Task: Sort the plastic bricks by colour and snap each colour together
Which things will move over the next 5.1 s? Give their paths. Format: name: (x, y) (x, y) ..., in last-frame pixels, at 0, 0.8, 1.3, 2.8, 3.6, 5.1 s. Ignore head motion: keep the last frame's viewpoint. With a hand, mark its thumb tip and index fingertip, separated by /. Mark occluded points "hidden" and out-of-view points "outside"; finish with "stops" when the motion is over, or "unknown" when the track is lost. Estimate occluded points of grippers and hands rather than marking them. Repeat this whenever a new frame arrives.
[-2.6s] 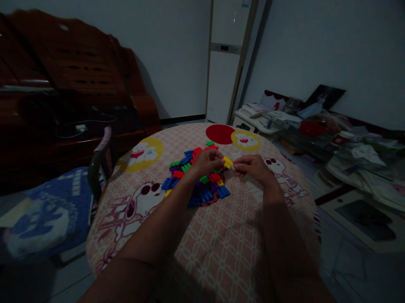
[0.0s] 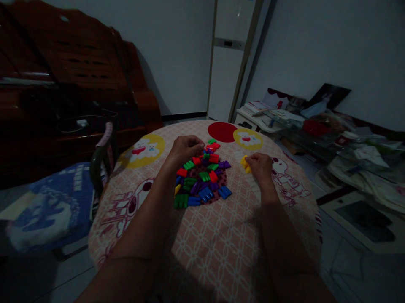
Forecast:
yellow plastic brick: (177, 189) (177, 189) (166, 194) (268, 173) (260, 169) hidden
left hand: (206, 146)/(203, 149) (192, 140)/(190, 141) (174, 127)/(173, 129) (187, 132)/(185, 135) (189, 133)/(187, 135) (210, 159)/(211, 159)
right hand: (245, 158)/(246, 161) (244, 158)/(245, 160) (175, 192)/(175, 193) (265, 174)/(266, 172) (257, 172)/(260, 165) (226, 177)/(221, 173)

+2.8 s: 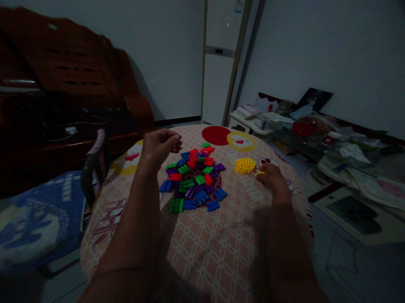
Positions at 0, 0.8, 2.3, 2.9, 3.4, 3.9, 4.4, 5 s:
red plastic brick: (208, 179) (208, 179) (216, 180) (222, 174) (228, 170) (269, 167) (280, 169) (276, 169)
left hand: (181, 137)/(179, 140) (183, 138)/(181, 140) (204, 162)/(206, 163) (216, 166)/(215, 164) (224, 168)/(226, 162) (214, 163)/(216, 162) (206, 161)/(208, 160) (202, 150)/(205, 147)
right hand: (258, 175)/(259, 172) (251, 173)/(254, 166) (221, 179)/(216, 175) (215, 176)/(213, 166) (222, 172)/(223, 171) (264, 168)/(265, 164) (278, 170)/(276, 168) (283, 169)/(286, 162)

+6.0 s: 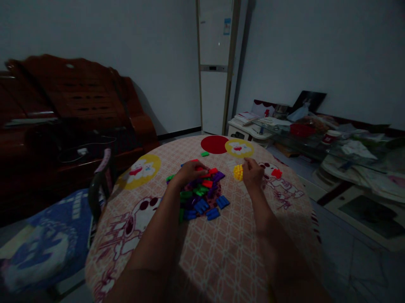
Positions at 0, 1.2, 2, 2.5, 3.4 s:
red plastic brick: (204, 171) (228, 165) (277, 173) hidden hidden
red plastic brick: (174, 188) (174, 188) (174, 188) (174, 188) (182, 184)
left hand: (207, 173)/(207, 172) (224, 166)/(226, 160) (202, 160)/(204, 158) (178, 166)/(180, 164) (178, 187)/(183, 180)
right hand: (246, 163)/(242, 159) (231, 167)/(231, 167) (280, 175)/(280, 174) (277, 170)/(276, 168) (276, 170)/(274, 167)

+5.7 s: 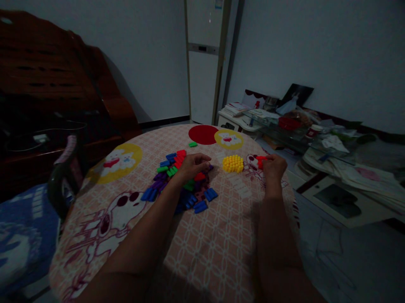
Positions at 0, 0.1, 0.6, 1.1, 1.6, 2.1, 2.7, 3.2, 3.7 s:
red plastic brick: (200, 177) (200, 177) (200, 177) (200, 177) (203, 169) (206, 161) (259, 159) (260, 167) hidden
left hand: (211, 164)/(210, 161) (211, 165)/(211, 163) (207, 162)/(207, 160) (202, 159)/(203, 157) (203, 176)/(199, 175) (205, 157)/(206, 160) (206, 157)/(205, 157) (194, 152)/(195, 152) (194, 167)/(196, 166)
right hand: (264, 160)/(262, 158) (269, 163)/(267, 162) (267, 166)/(265, 164) (267, 163)/(266, 160) (240, 157)/(238, 157) (208, 166)/(208, 161) (262, 161)/(259, 158) (265, 168)/(263, 167) (247, 157)/(245, 158)

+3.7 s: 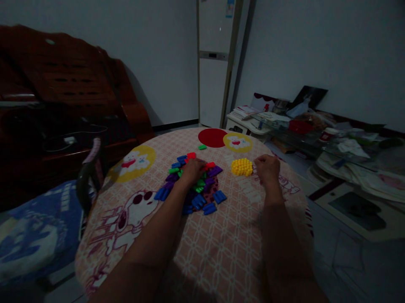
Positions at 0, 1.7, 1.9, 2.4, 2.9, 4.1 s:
red plastic brick: hidden hidden hidden (190, 164) (186, 161) (248, 158)
red plastic brick: (191, 157) (191, 157) (191, 157) (191, 157) (191, 157) (208, 152)
left hand: (204, 169)/(205, 168) (216, 161)/(215, 159) (213, 159)/(213, 157) (182, 159)/(186, 154) (188, 166)/(188, 160) (209, 154)/(205, 150)
right hand: (256, 160)/(254, 161) (284, 174)/(281, 172) (285, 172)/(281, 171) (282, 165)/(280, 163) (262, 159)/(259, 158) (246, 155)/(249, 155)

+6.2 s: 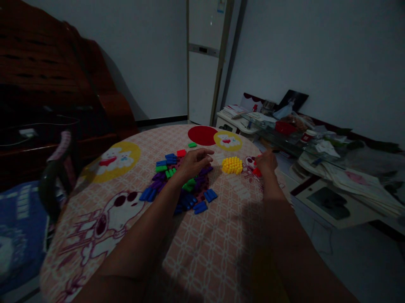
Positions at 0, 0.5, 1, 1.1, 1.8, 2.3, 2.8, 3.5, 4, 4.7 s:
red plastic brick: (182, 153) (182, 153) (182, 153) (182, 153) (182, 153) (182, 153) (182, 153) (183, 159) (186, 159) (224, 172)
left hand: (212, 159)/(214, 154) (211, 158)/(213, 154) (208, 157)/(209, 152) (209, 157)/(210, 152) (209, 156)/(210, 153) (194, 149)/(195, 146) (175, 153)/(177, 146) (184, 163)/(184, 157) (185, 160)/(184, 157) (219, 173)/(219, 171)

